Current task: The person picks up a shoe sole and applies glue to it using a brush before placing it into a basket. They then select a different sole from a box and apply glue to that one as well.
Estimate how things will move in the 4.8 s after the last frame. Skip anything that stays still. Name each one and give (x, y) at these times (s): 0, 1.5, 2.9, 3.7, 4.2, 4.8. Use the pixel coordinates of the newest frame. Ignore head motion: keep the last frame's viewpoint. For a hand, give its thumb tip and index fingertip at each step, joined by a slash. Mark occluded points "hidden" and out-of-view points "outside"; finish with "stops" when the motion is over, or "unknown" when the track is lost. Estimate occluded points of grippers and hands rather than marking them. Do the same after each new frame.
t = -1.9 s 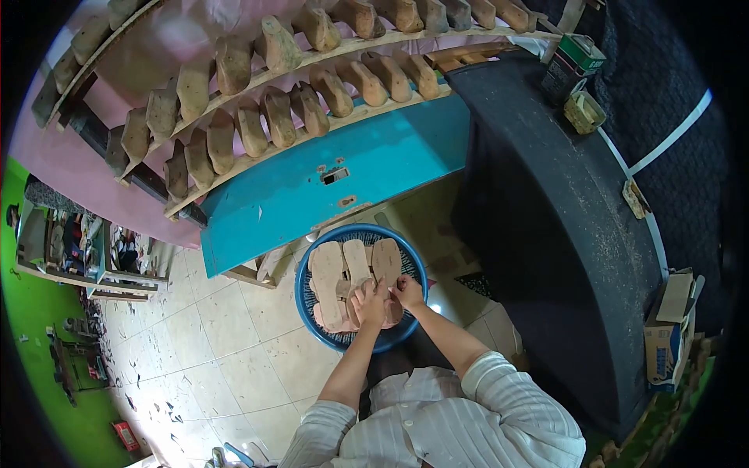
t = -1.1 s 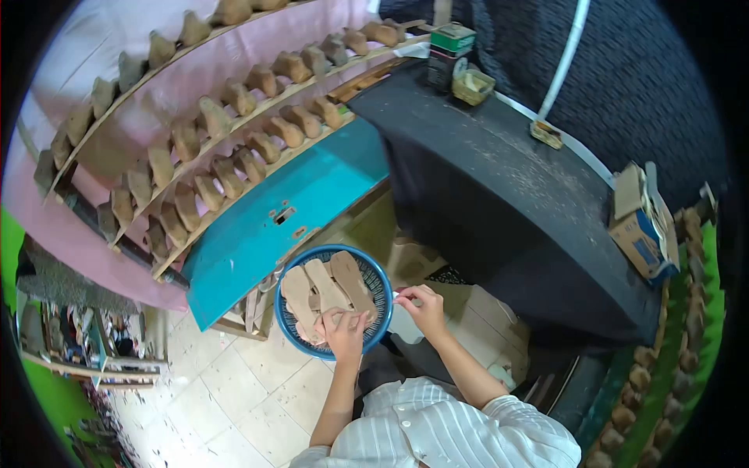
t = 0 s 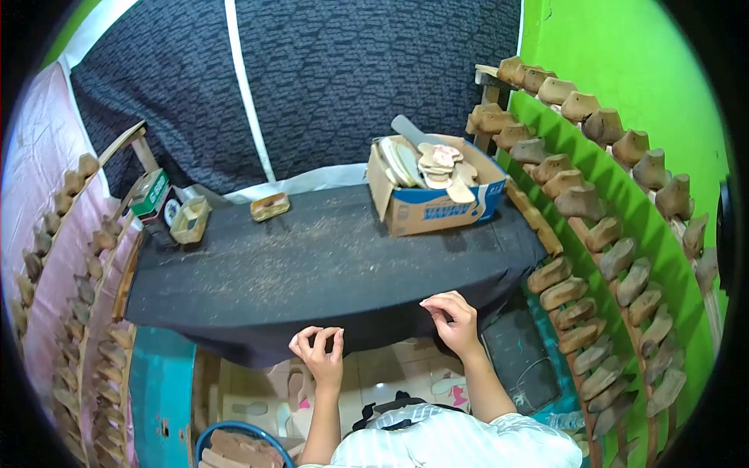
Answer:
tan shoe sole with printed logos: hidden (396, 150) (323, 214) (247, 245) (239, 251) (240, 251)
left hand: (338, 333)/(335, 333) (400, 178)/(408, 171) (262, 231)/(266, 223) (248, 251)/(250, 243) (221, 248)/(244, 235) (221, 250)/(246, 238)
right hand: (428, 309)/(429, 304) (439, 189)/(437, 182) (353, 205)/(354, 198) (249, 225)/(249, 220) (267, 211)/(266, 199) (266, 204)/(258, 199)

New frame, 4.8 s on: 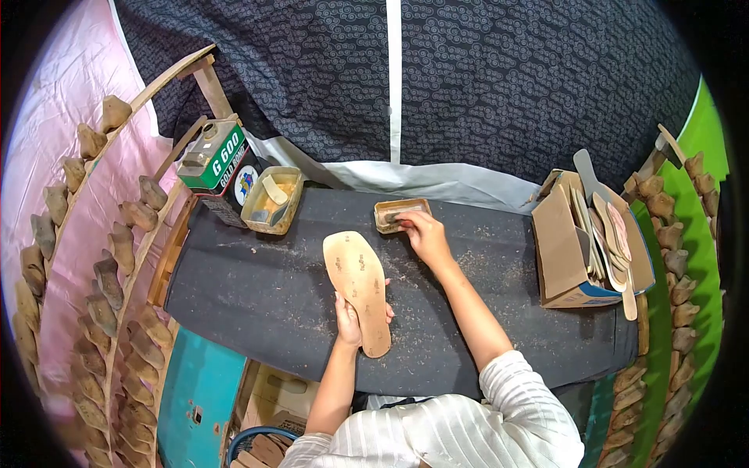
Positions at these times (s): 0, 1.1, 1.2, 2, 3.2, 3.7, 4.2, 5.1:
glue brush with red handle: (400, 221) (367, 294) (371, 315) (361, 308) (367, 265) (356, 281) (355, 274) (377, 290)
left hand: (333, 290)/(373, 274) (324, 297)/(357, 276) (325, 295)/(360, 274) (327, 296)/(359, 274) (326, 300)/(355, 281) (329, 297)/(354, 278) (327, 298)/(356, 279) (322, 297)/(365, 285)
right hand: (410, 225)/(401, 216) (377, 314)/(369, 302) (378, 331)/(373, 319) (379, 341)/(371, 331) (375, 301)/(366, 285) (371, 310)/(362, 295) (371, 306)/(361, 290) (389, 308)/(381, 295)

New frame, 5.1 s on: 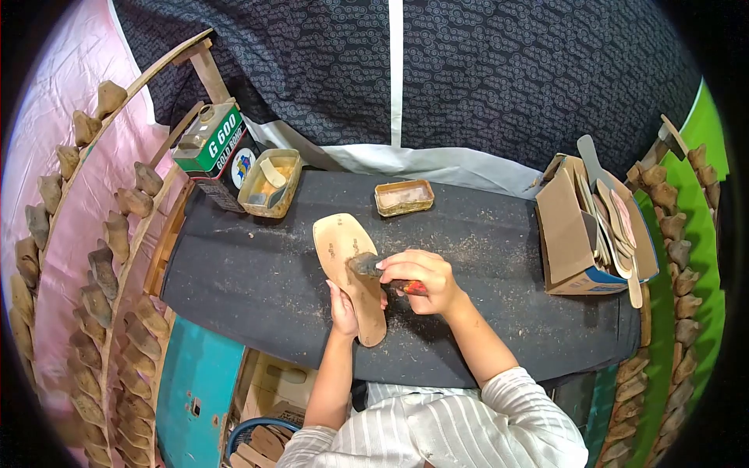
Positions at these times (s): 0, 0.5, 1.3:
glue brush with red handle: (379, 271) (370, 288) (364, 296)
left hand: (322, 280)/(367, 268) (320, 280)/(351, 256) (312, 281)/(346, 256)
right hand: (393, 290)/(385, 275) (392, 308)/(376, 298) (388, 311)/(370, 304)

